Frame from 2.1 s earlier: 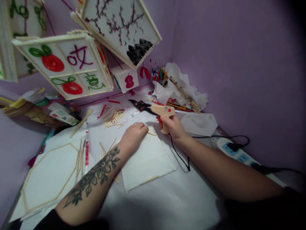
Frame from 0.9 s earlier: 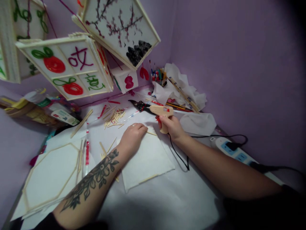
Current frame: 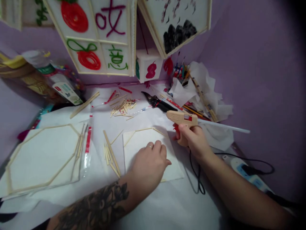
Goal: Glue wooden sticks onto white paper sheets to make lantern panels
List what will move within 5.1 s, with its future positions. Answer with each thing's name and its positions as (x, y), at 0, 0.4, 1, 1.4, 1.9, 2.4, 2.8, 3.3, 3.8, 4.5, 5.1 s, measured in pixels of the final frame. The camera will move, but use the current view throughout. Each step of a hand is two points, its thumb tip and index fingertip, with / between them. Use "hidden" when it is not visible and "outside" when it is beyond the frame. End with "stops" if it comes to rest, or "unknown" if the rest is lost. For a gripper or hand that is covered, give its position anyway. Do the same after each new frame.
beige hot glue gun: (183, 120) (179, 122) (178, 122) (179, 122) (175, 123) (169, 126) (168, 126) (168, 126) (181, 124) (183, 131) (184, 130)
left hand: (169, 163)/(162, 152) (172, 159)/(164, 146) (172, 156)/(162, 140) (170, 155)/(161, 140) (170, 155)/(160, 141) (172, 158)/(162, 143) (169, 156)/(163, 151) (161, 151)/(161, 147) (146, 138)/(148, 138) (143, 130)/(143, 133) (143, 130)/(143, 133)
right hand: (177, 124)/(175, 129) (173, 127)/(172, 132) (173, 127)/(172, 132) (173, 126)/(171, 131) (170, 127)/(171, 134) (166, 130)/(172, 137) (165, 131)/(173, 138) (166, 131)/(173, 138) (179, 130)/(186, 136) (182, 137)/(190, 141) (183, 137)/(190, 140)

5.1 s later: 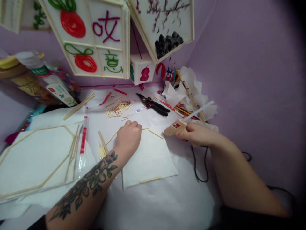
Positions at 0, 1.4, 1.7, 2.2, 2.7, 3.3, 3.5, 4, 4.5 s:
beige hot glue gun: (176, 128) (181, 113) (181, 113) (180, 112) (181, 112) (180, 112) (180, 112) (181, 112) (173, 120)
short wooden stick: (156, 134) (156, 134) (157, 137) (155, 122) (155, 128) (154, 132) stops
left hand: (138, 130)/(138, 133) (137, 134)/(138, 137) (152, 134)/(150, 136) (153, 123)/(153, 124) (153, 127)/(153, 129) (152, 129)/(153, 131) (151, 128)/(151, 131) (150, 124)/(149, 126) (138, 129)/(139, 129)
right hand: (174, 135)/(181, 138) (176, 113)/(174, 119) (176, 113)/(175, 119) (176, 113)/(174, 118) (176, 113)/(175, 118) (176, 113)/(174, 119) (177, 113)/(174, 119) (176, 113)/(174, 118) (169, 124)/(168, 127)

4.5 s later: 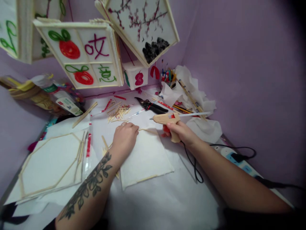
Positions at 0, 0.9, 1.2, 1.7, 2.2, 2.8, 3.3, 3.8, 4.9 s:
left hand: (137, 131)/(138, 131) (137, 132)/(139, 132) (139, 132)/(141, 131) (145, 135)/(144, 137) (145, 139)/(144, 135) (146, 140)/(146, 134) (146, 140)/(146, 134) (146, 140)/(146, 134) (142, 139)/(148, 131)
right hand: (163, 124)/(164, 127) (161, 125)/(165, 133) (160, 125)/(166, 134) (161, 125)/(166, 134) (161, 125)/(166, 133) (161, 126)/(165, 133) (160, 126)/(165, 134) (160, 126)/(164, 134) (159, 126)/(162, 132)

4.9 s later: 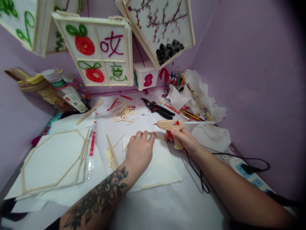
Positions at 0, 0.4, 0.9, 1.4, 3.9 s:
left hand: (148, 141)/(153, 134) (148, 141)/(153, 134) (148, 141)/(153, 134) (136, 135)/(145, 125) unknown

